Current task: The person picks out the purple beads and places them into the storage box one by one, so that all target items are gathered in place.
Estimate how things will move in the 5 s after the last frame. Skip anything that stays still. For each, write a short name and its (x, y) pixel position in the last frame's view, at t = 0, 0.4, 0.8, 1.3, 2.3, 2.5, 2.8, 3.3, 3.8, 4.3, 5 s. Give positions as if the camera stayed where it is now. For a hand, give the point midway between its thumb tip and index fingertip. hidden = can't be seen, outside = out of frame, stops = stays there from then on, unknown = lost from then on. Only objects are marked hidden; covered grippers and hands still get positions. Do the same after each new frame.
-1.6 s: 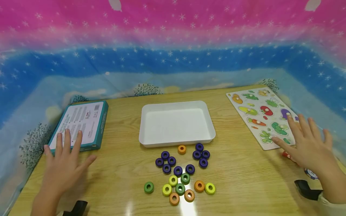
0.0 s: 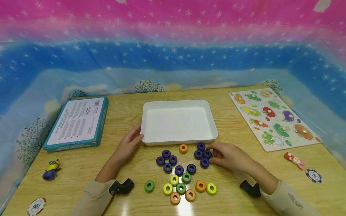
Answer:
purple ring bead: (208, 154) (209, 154) (210, 145) (198, 132) (193, 137) stops
purple ring bead: (205, 163) (205, 163) (205, 163) (205, 163) (205, 163) (205, 163) (205, 163) (205, 162) (205, 158) (203, 130) (193, 126)
right hand: (208, 155) (210, 155) (211, 146) (200, 134) (195, 134) (199, 133) (206, 143) (206, 164) (206, 160) (204, 132) (194, 127)

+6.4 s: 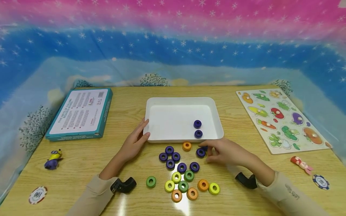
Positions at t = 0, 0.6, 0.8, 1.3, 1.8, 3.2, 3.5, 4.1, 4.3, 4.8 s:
purple ring bead: (201, 152) (201, 161) (202, 158) (202, 119) (198, 113) stops
purple ring bead: (205, 148) (205, 148) (205, 148) (205, 148) (205, 148) (205, 148) (205, 148) (201, 150) (200, 155) (196, 150)
right hand: (204, 153) (202, 162) (204, 158) (204, 122) (199, 115) (214, 136) (214, 149) (203, 152) (200, 156) (197, 151)

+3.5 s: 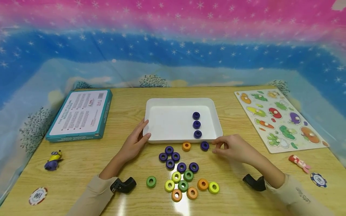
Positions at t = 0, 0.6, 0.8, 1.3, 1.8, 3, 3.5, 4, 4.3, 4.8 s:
purple ring bead: (204, 146) (201, 149) (199, 155) (195, 149) (187, 130) (185, 133) stops
purple ring bead: (194, 167) (194, 167) (194, 167) (194, 167) (194, 167) (194, 167) (194, 167) (194, 167) (193, 168) (192, 147)
right hand: (213, 148) (203, 152) (200, 156) (197, 151) (189, 131) (189, 131) (195, 153) (194, 167) (194, 168) (193, 147)

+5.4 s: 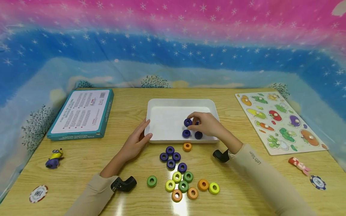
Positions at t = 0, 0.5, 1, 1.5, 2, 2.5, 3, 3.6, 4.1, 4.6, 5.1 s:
purple ring bead: (176, 157) (176, 157) (176, 157) (176, 157) (176, 157) (179, 158) (179, 156) (188, 117) (189, 115) (187, 116) (186, 117)
right hand: (189, 124) (188, 124) (188, 123) (187, 140) (179, 157) (181, 159) (181, 156) (189, 119) (190, 115) (188, 116) (190, 114)

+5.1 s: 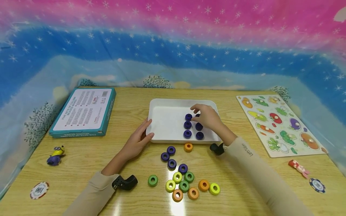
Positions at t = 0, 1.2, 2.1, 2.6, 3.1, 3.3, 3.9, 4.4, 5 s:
purple ring bead: (183, 169) (183, 169) (178, 145) (174, 132) stops
right hand: (192, 115) (186, 168) (180, 145) (175, 133) (175, 135) (175, 134) (181, 141) (176, 164) (174, 167)

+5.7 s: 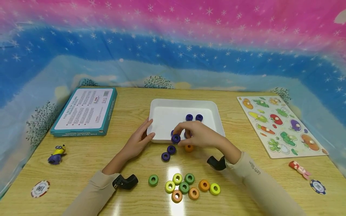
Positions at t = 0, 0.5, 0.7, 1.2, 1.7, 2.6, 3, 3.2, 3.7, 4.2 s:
purple ring bead: (176, 139) (179, 122) (178, 123) stops
purple ring bead: (171, 149) (171, 149) (171, 149) (171, 149) (171, 149) (171, 150) (174, 159) (175, 161) (177, 150) (183, 119)
right hand: (177, 140) (180, 124) (179, 124) (177, 125) (179, 127) (173, 151) (175, 160) (176, 163) (177, 152) (183, 122)

